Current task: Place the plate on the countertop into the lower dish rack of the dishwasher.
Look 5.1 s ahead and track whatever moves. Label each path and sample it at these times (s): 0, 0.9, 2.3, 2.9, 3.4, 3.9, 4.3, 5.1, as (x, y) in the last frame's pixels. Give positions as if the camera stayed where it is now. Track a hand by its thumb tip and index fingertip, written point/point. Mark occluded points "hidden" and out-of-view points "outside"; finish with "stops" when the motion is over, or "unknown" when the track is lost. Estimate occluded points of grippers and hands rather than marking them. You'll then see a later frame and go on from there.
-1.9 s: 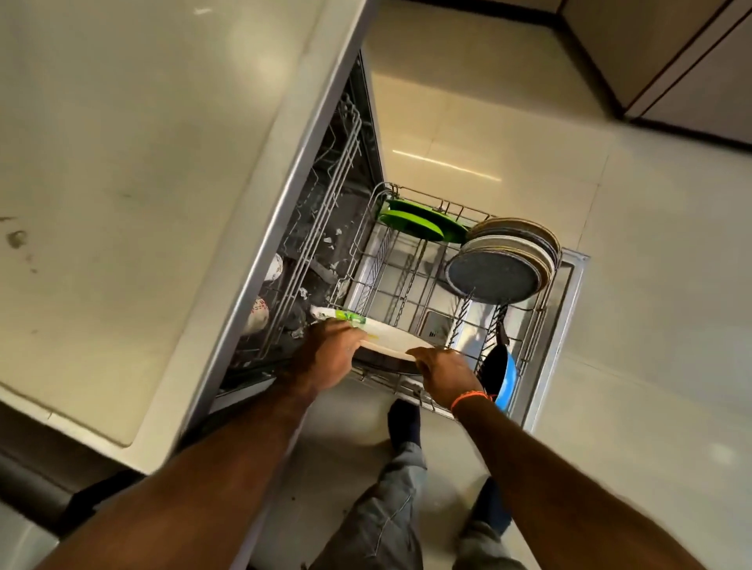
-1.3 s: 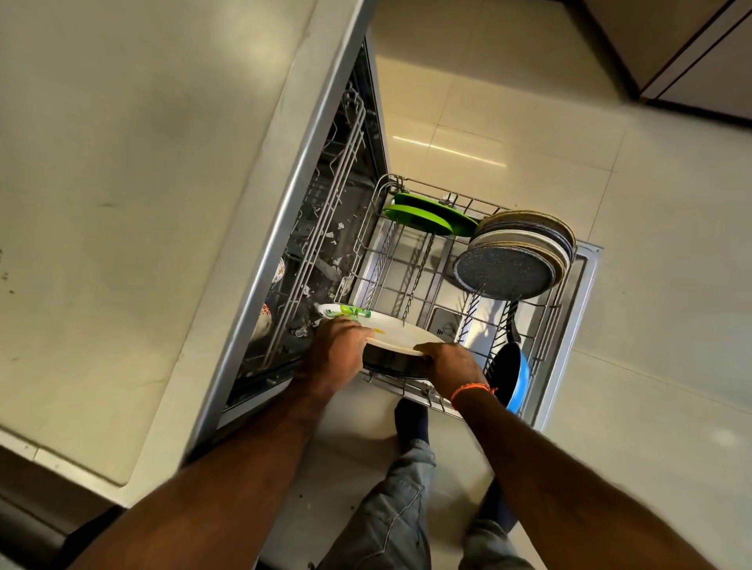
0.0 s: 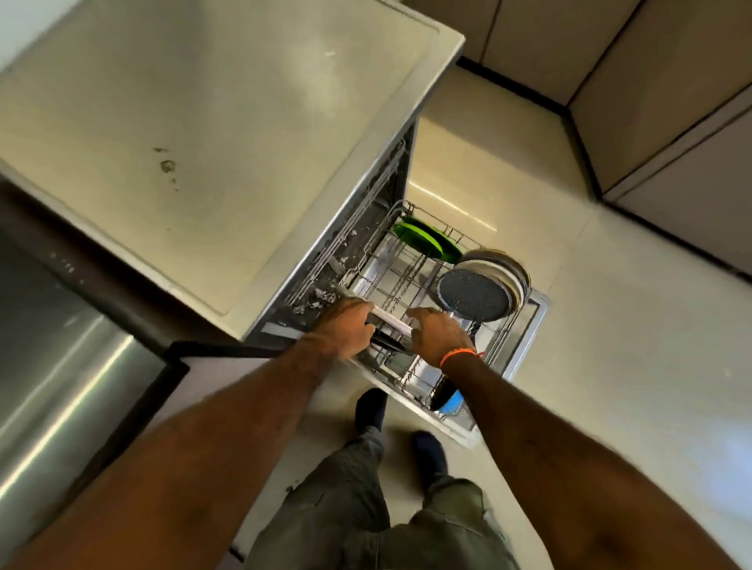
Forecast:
left hand: (371, 323)/(373, 305) outside outside outside outside unknown
right hand: (417, 331)/(409, 311) outside outside outside outside unknown

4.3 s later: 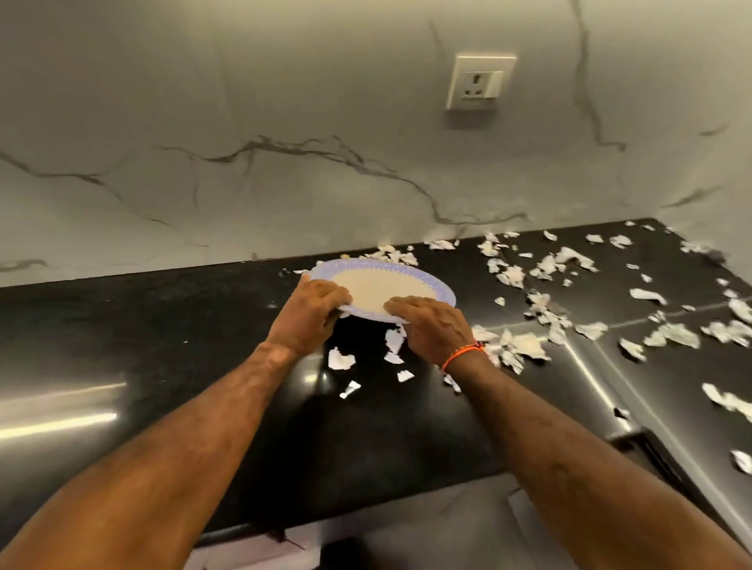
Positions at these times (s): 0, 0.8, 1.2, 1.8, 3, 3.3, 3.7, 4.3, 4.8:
white plate with blue rim: (380, 290) outside outside hidden outside outside outside outside outside
left hand: (332, 317)/(345, 303) (719, 491)/(729, 487) outside unknown
right hand: (413, 329)/(392, 312) outside outside unknown

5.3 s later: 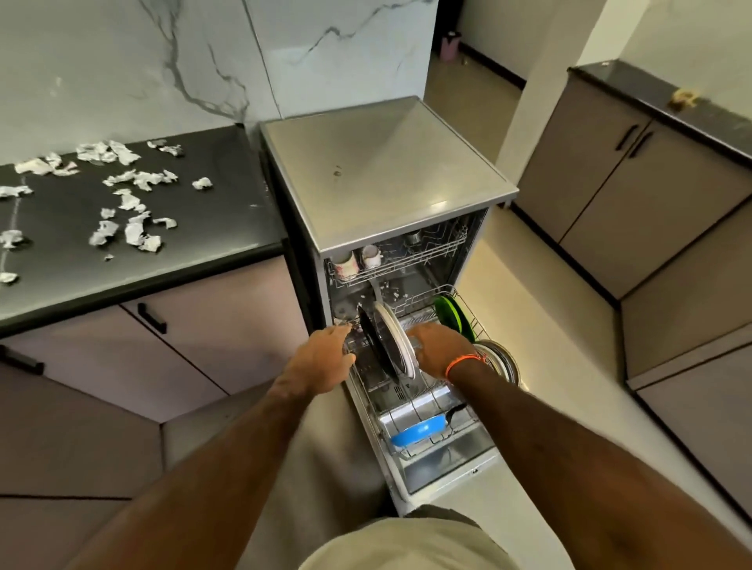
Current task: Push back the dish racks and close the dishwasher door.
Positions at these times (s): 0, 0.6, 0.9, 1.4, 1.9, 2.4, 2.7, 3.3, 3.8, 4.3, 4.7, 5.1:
lower wire dish rack: (421, 370) (421, 370) (421, 370) (421, 370) (421, 370) (425, 366) (421, 365) (396, 317) (386, 297) (377, 282) (378, 281) (380, 288)
left hand: (352, 355)/(345, 329) (386, 411)/(370, 373) (435, 420)/(413, 388) (483, 431)/(456, 404) (487, 436)/(461, 413) (469, 432)/(460, 416) (458, 447)/(459, 424) (421, 369)/(423, 352) (401, 333)/(406, 317) (391, 315)/(385, 295) (397, 319)/(386, 297) (423, 374)/(405, 354)
right hand: (420, 353)/(410, 333) (463, 388)/(448, 363) (509, 379)/(485, 358) (543, 384)/(523, 368) (537, 400)/(516, 378) (493, 418)/(474, 412) (496, 418)/(479, 415) (458, 357)/(440, 353) (433, 322)/(418, 318) (415, 296)/(402, 288) (412, 296)/(402, 284) (447, 364)/(437, 348)

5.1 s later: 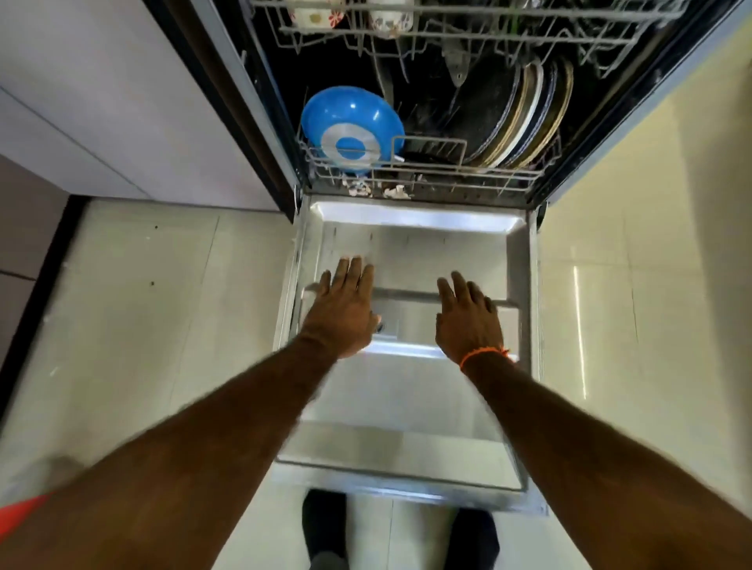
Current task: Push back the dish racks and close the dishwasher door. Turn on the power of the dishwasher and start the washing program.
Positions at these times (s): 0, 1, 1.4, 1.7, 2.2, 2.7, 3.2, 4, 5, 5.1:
dishwasher door: (411, 343) (407, 330) (410, 341) (420, 331) (449, 236) (455, 46) (455, 32) (447, 22) stops
left hand: (379, 313)/(368, 260) (369, 514)/(365, 459) (368, 546)/(358, 478) (348, 529)/(340, 449) (395, 324)/(368, 70) outside outside outside unknown
right hand: (446, 320)/(446, 283) (443, 487)/(439, 484) (457, 513)/(454, 510) (552, 536)/(520, 515) (696, 154)/outside outside outside outside unknown

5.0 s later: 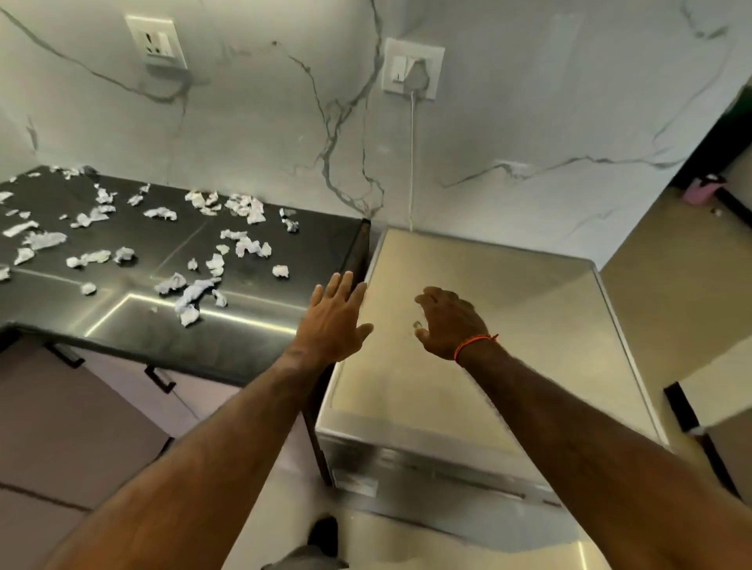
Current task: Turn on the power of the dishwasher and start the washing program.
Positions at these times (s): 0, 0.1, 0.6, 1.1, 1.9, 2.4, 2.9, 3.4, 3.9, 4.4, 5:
left hand: (371, 325)/(361, 280) (362, 300)/(348, 254) (354, 192)/(344, 146) (342, 162)/(333, 120) (353, 278)/(343, 235) (339, 424)/(333, 368) (313, 544)/(321, 475) (292, 525)/(303, 463) (295, 520)/(307, 460) (313, 543)/(325, 479) (325, 540)/(334, 477)
right hand: (417, 330)/(419, 298) (403, 306)/(407, 273) (376, 186)/(382, 152) (379, 147)/(382, 112) (393, 280)/(397, 246) (392, 414)/(395, 368) (348, 546)/(356, 488) (344, 524)/(343, 469) (333, 538)/(353, 458) (355, 541)/(364, 480) (352, 537)/(363, 471)

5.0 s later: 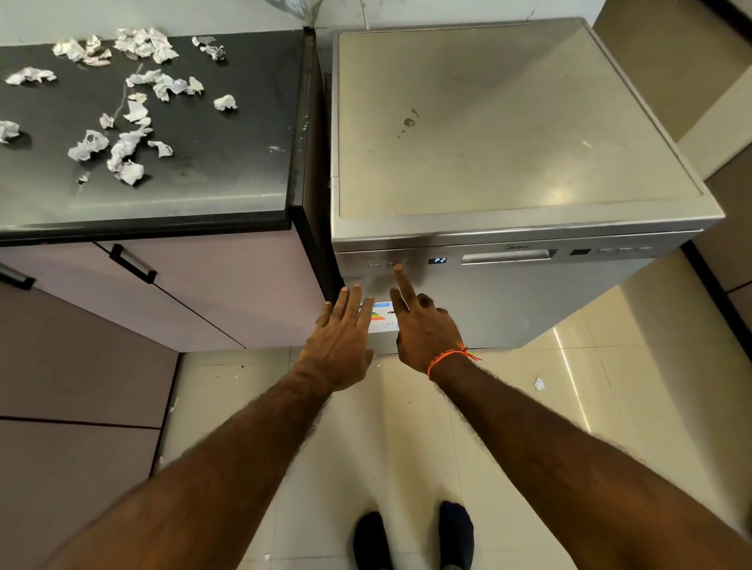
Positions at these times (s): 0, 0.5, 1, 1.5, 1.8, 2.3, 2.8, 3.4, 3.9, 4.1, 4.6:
left hand: (376, 350)/(367, 294) (367, 347)/(358, 292) (365, 350)/(355, 294) (445, 352)/(435, 292) (538, 350)/(526, 287) (581, 341)/(568, 285) (564, 337)/(546, 277) (512, 333)/(467, 270) (305, 305)/(252, 248) (241, 285)/(187, 228) (171, 213)/(127, 173)
right hand: (400, 342)/(395, 283) (393, 343)/(395, 282) (393, 346)/(388, 287) (495, 343)/(496, 299) (587, 340)/(589, 295) (616, 316)/(624, 273) (609, 310)/(614, 291) (533, 314)/(512, 272) (373, 276)/(354, 250) (305, 256)/(291, 231) (212, 200)/(212, 173)

